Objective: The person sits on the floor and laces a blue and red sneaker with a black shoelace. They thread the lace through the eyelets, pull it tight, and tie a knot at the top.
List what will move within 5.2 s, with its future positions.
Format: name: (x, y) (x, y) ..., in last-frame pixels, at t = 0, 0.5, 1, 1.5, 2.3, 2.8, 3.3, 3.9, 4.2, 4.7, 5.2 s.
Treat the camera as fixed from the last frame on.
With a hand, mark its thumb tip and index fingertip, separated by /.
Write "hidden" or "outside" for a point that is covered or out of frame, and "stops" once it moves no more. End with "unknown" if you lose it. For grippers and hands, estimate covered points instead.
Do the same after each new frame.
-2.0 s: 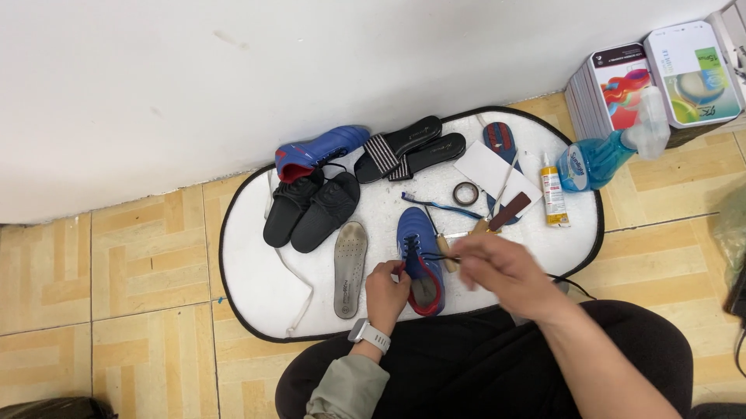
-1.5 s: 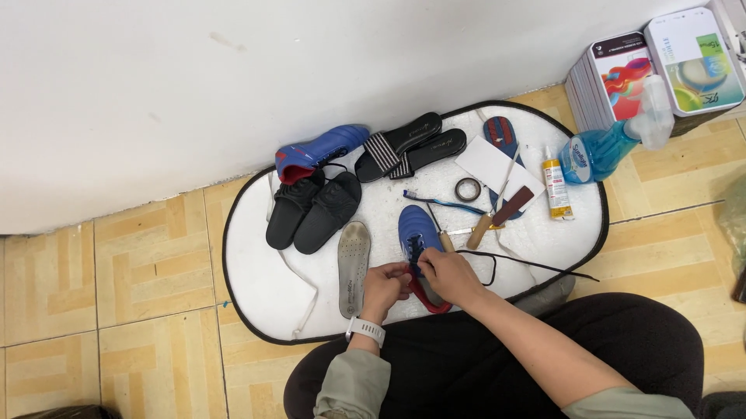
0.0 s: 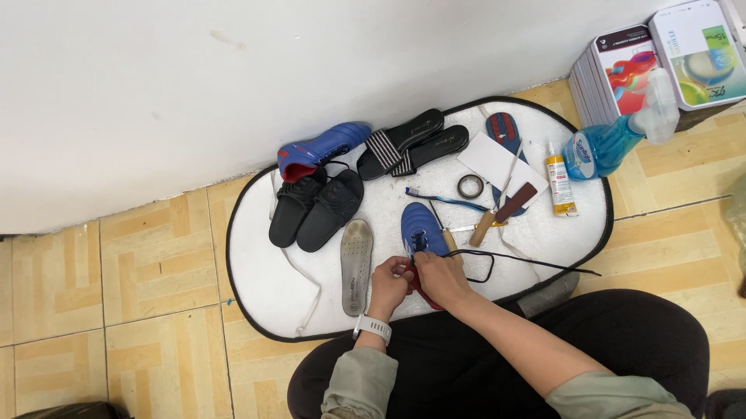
black shoelace: (469, 253) (469, 249) (435, 254) (415, 262) (424, 265) (433, 254) (428, 253) (430, 253) (430, 253) (430, 253) (453, 255)
left hand: (410, 273)/(412, 264) (405, 265)/(412, 263) (371, 267)/(373, 264) (225, 340)/(233, 331) (330, 259)/(333, 253) (421, 267)/(425, 268) (427, 265)/(428, 260) (433, 267)/(433, 265) (434, 268)/(433, 267) (435, 267)/(430, 258) (425, 282)/(381, 274)
right hand: (420, 261)/(421, 268) (417, 258)/(419, 264) (455, 284)/(457, 291) (455, 284)/(458, 294) (443, 270)/(444, 262) (448, 262)/(447, 256) (451, 258)/(446, 253) (448, 259)/(442, 255) (449, 259)/(443, 255) (448, 254)/(443, 255) (509, 258)/(513, 257)

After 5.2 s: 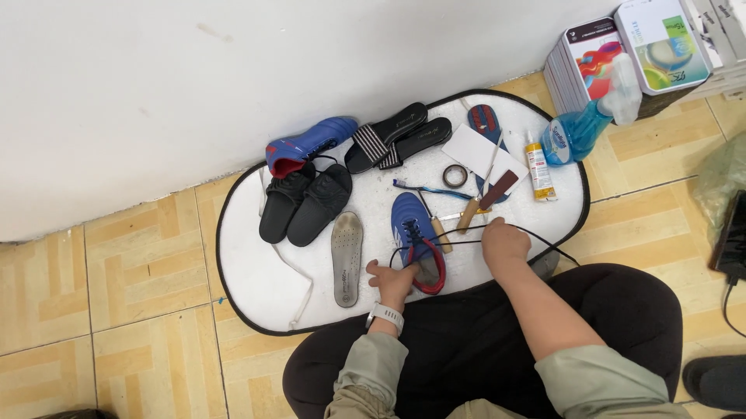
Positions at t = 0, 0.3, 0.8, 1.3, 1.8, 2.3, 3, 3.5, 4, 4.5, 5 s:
blue and red sneaker: (417, 242) (417, 245) (418, 245) (418, 245) (417, 244) (425, 239) (430, 237) (426, 235) (429, 234) (440, 236) (424, 237)
black shoelace: (443, 242) (439, 243) (446, 246) (437, 240) (453, 235) (449, 221) (454, 228) (448, 227) (433, 236) (412, 251) (413, 244)
left hand: (418, 268)/(374, 262) (415, 268)/(397, 263) (407, 267)/(394, 257) (412, 262)/(404, 254) (409, 261)/(403, 261) (411, 255)/(407, 250) (414, 258)/(411, 252) (403, 253)/(410, 252) (381, 250)/(392, 248) (238, 296)/(253, 294) (290, 270)/(286, 262)
right hand: (496, 243)/(501, 242) (481, 248)/(480, 246) (488, 245)/(487, 250) (435, 227)/(446, 242) (557, 180)/(534, 190) (440, 243)/(441, 252) (422, 252)/(427, 261) (420, 251)/(423, 260) (453, 266)/(466, 263) (463, 269)/(470, 261) (438, 267)/(444, 264)

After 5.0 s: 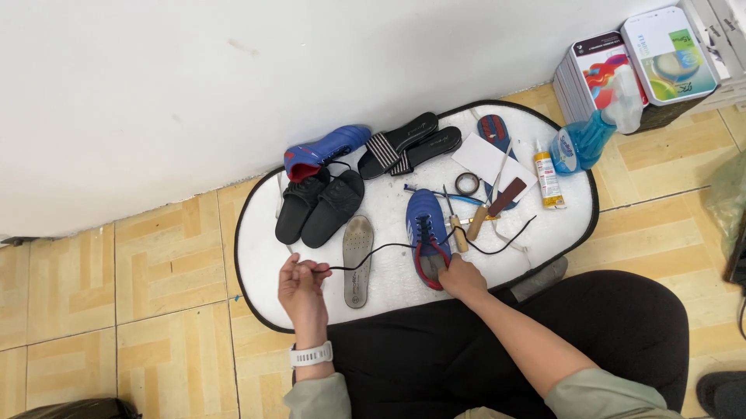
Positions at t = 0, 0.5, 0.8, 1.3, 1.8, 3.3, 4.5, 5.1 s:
black shoelace: (417, 244) (408, 241) (403, 237) (396, 221) (397, 211) (410, 231) (414, 232) (411, 225)
left hand: (301, 266)/(297, 258) (300, 259)/(302, 258) (331, 244)/(335, 242) (385, 212)/(390, 206) (387, 200)/(395, 198) (403, 225)/(412, 229) (338, 238)/(340, 232) (404, 238)/(401, 237)
right hand: (443, 269)/(450, 266) (438, 222)/(434, 228) (430, 220)/(421, 228) (407, 218)/(395, 226) (398, 217)/(400, 213) (408, 255)/(427, 231) (446, 198)/(444, 222) (406, 237)/(418, 251)

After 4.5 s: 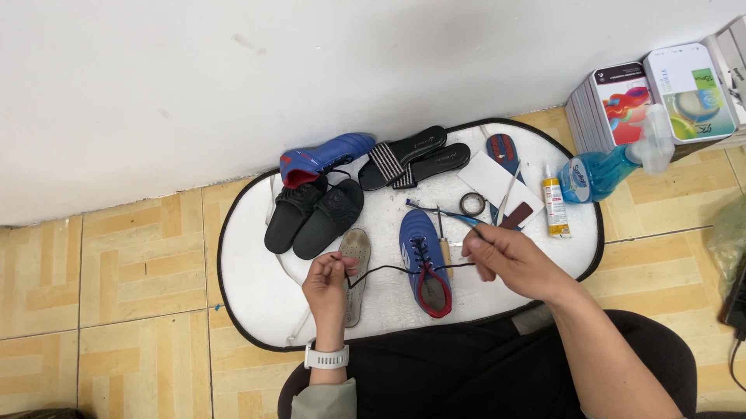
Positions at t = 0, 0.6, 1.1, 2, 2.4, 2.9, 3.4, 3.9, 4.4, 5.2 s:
black shoelace: (424, 265) (423, 259) (432, 284) (418, 252) (420, 267) (424, 265) (421, 268) (419, 260) stops
left hand: (339, 262)/(341, 256) (417, 277)/(415, 276) (380, 253)/(411, 224) (319, 264)/(328, 274) (364, 291)/(363, 255) (408, 277)/(410, 272) (404, 277)/(409, 282) (415, 269)/(422, 262) (422, 277)/(428, 262) (411, 273)/(409, 262)
right hand: (467, 238)/(461, 262) (415, 270)/(426, 285) (436, 270)/(425, 290) (483, 248)/(482, 249) (475, 263)/(462, 243) (442, 267)/(442, 267) (441, 273)/(439, 281) (424, 262)/(413, 264) (434, 270)/(415, 260) (424, 269)/(416, 271)

